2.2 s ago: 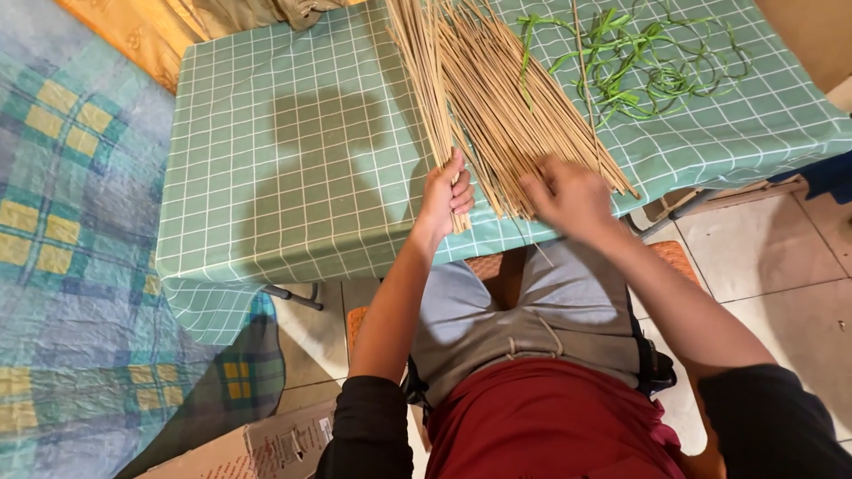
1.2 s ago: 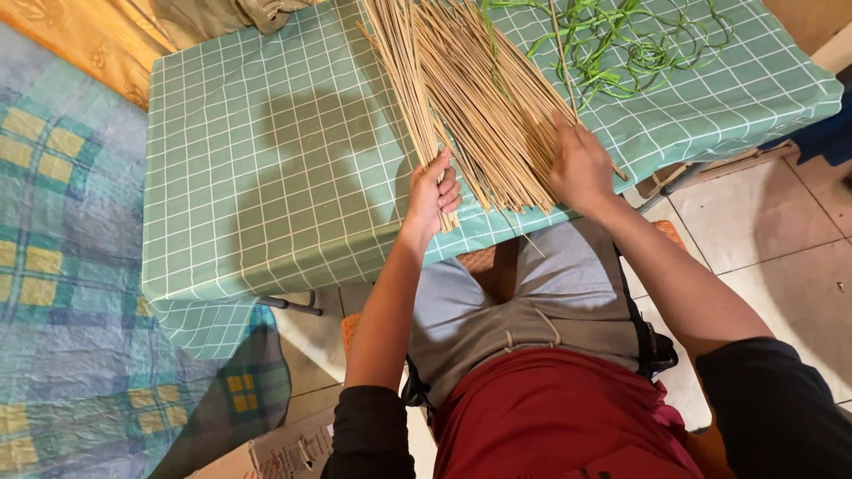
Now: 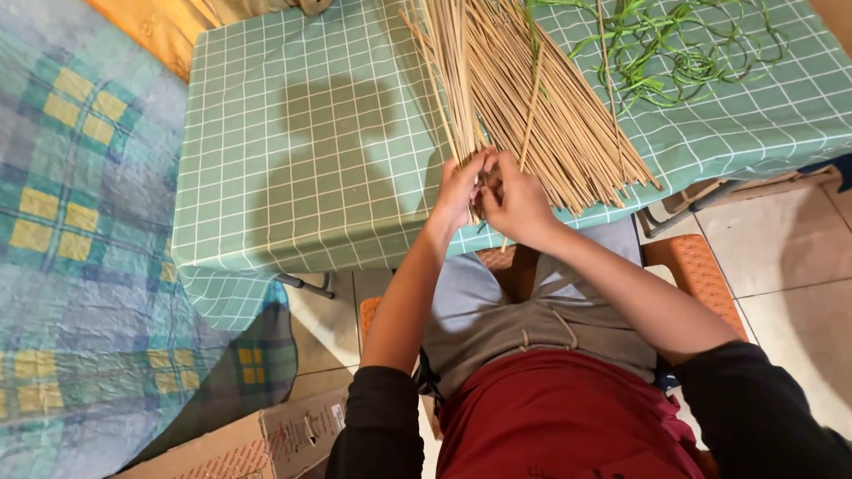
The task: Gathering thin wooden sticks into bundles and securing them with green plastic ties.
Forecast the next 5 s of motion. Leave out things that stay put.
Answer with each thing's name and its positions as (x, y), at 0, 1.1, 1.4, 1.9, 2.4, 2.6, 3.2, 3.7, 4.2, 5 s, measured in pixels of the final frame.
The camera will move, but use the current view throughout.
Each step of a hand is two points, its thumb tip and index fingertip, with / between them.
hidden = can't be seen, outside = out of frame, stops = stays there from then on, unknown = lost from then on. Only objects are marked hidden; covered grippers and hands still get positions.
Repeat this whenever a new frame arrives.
bundle of thin wooden sticks: (459, 93) (443, 100) (444, 101) (451, 103) (452, 105) (460, 105) (456, 104) (459, 99) (457, 97) (445, 99)
left hand: (490, 149)/(488, 173) (479, 147)/(479, 157) (479, 145)/(478, 158) (485, 149)/(482, 158) (484, 148)/(481, 163) (493, 149)/(487, 163) (443, 136)/(480, 158) (441, 138)/(481, 158) (453, 135)/(481, 160) (474, 144)/(479, 164)
right hand: (486, 192)/(489, 173) (498, 240)/(516, 215) (490, 235)/(509, 215) (490, 238)/(509, 217) (485, 223)/(514, 210) (477, 220)/(509, 210) (562, 178)/(570, 181) (588, 152)/(591, 152) (536, 160)/(534, 159) (477, 267)/(469, 218)

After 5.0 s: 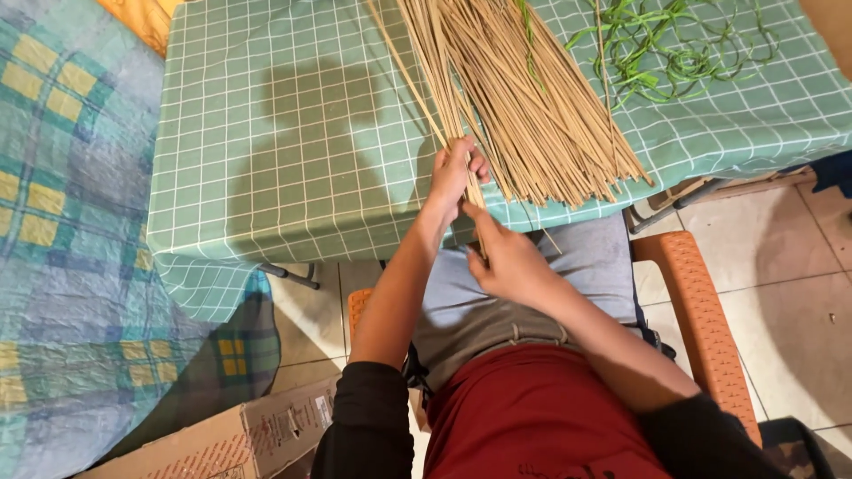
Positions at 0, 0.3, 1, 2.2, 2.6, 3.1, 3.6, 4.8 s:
thin wooden stick: hidden hidden hidden hidden hidden hidden (646, 43) (445, 86)
right hand: (472, 261)/(464, 210) (479, 267)/(467, 213) (472, 225)/(468, 143) (610, 146)/(611, 142) (601, 151)/(603, 150) (637, 128)/(626, 127) (613, 120)/(596, 105) (473, 207)/(470, 224)

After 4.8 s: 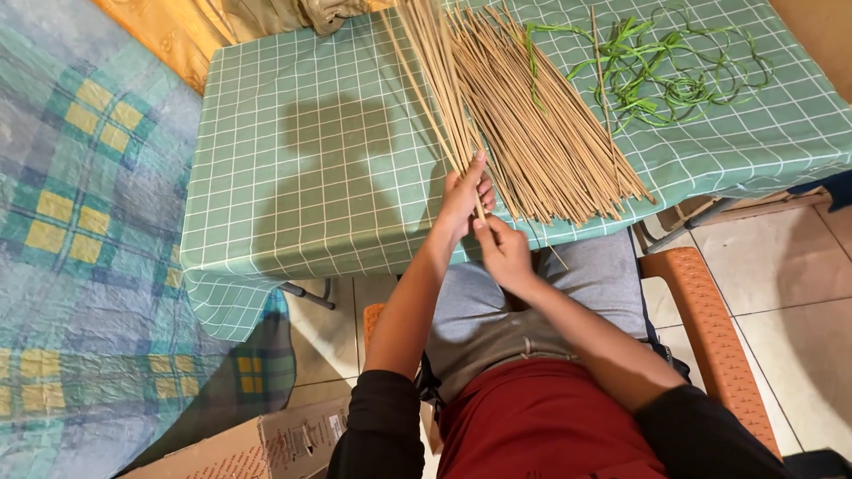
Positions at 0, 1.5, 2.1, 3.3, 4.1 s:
left hand: (484, 149)/(484, 181) (449, 146)/(477, 168) (475, 152)/(473, 175) (432, 151)/(477, 167) (466, 145)/(482, 167)
right hand: (481, 224)/(477, 240) (481, 233)/(487, 246) (489, 230)/(495, 243) (593, 184)/(606, 181) (601, 185)/(592, 165)

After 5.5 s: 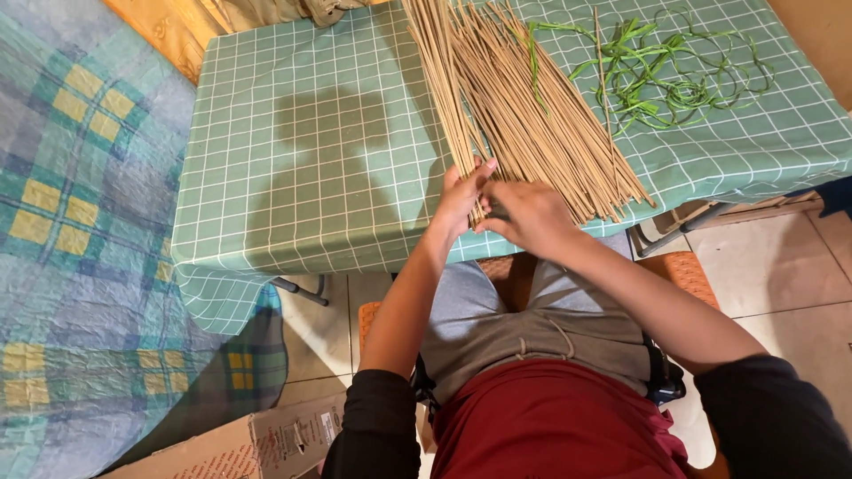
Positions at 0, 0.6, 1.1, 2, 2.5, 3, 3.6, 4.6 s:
left hand: (494, 161)/(481, 169) (488, 154)/(481, 167) (479, 149)/(474, 168) (482, 152)/(476, 168) (490, 154)/(481, 168) (491, 154)/(483, 169) (492, 153)/(484, 169) (497, 172)/(484, 172)
right hand: (479, 227)/(484, 196) (477, 230)/(490, 204) (553, 169)/(561, 167) (565, 166)/(572, 167) (563, 171)/(570, 167) (579, 150)/(577, 147) (493, 227)/(488, 207) (486, 238)/(505, 228)

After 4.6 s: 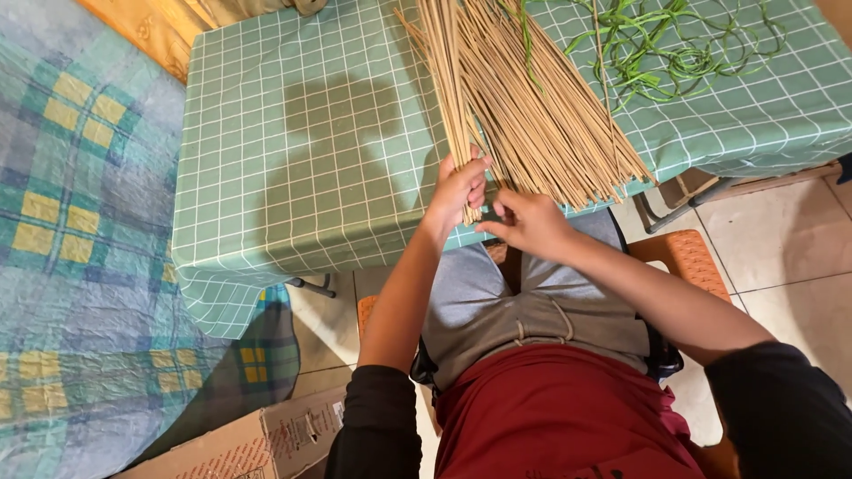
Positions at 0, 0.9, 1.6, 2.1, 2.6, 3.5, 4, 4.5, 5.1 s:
bundle of thin wooden sticks: (451, 96) (449, 90) (448, 91) (434, 97) (432, 100) (441, 101) (444, 93) stops
left hand: (490, 158)/(477, 159) (457, 133)/(475, 155) (467, 131)/(478, 157) (476, 145)/(473, 160) (476, 143)/(464, 155) (477, 137)/(470, 161) (425, 137)/(471, 154) (431, 136)/(473, 154) (452, 134)/(473, 154)
right hand: (482, 227)/(501, 216) (560, 155)/(567, 148) (528, 159)/(520, 136) (464, 192)/(464, 175) (478, 242)/(473, 189) (480, 220)/(486, 165) (536, 150)/(540, 144) (602, 133)/(596, 106) (533, 180)/(519, 138)

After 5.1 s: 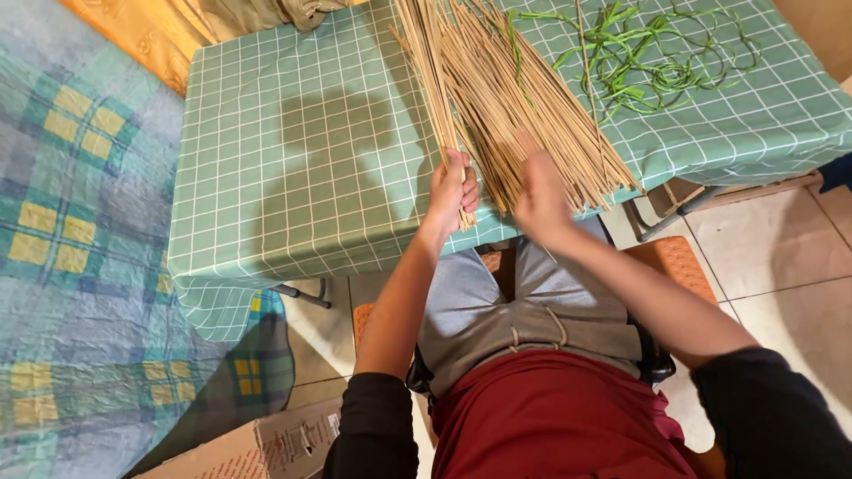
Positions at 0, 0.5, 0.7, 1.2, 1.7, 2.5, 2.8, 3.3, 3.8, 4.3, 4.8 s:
bundle of thin wooden sticks: (438, 101) (437, 100) (437, 101) (425, 99) (418, 103) (412, 103) (419, 102) (421, 103) (425, 105) (424, 91) (423, 87)
left hand: (445, 145)/(466, 164) (478, 149)/(471, 167) (479, 154)/(469, 166) (474, 154)/(467, 165) (460, 145)/(458, 166) (433, 145)/(454, 163) (435, 145)/(456, 161) (469, 145)/(459, 160) (469, 145)/(460, 163) (472, 152)/(460, 166) (472, 153)/(462, 163)
right hand: (525, 188)/(510, 148) (473, 211)/(467, 189) (470, 221)/(464, 201) (472, 235)/(465, 212) (476, 259)/(470, 216) (473, 231)/(474, 220) (473, 230)/(475, 218) (478, 215)/(477, 215) (504, 178)/(509, 173) (525, 101)/(528, 94) (527, 101)/(526, 98)

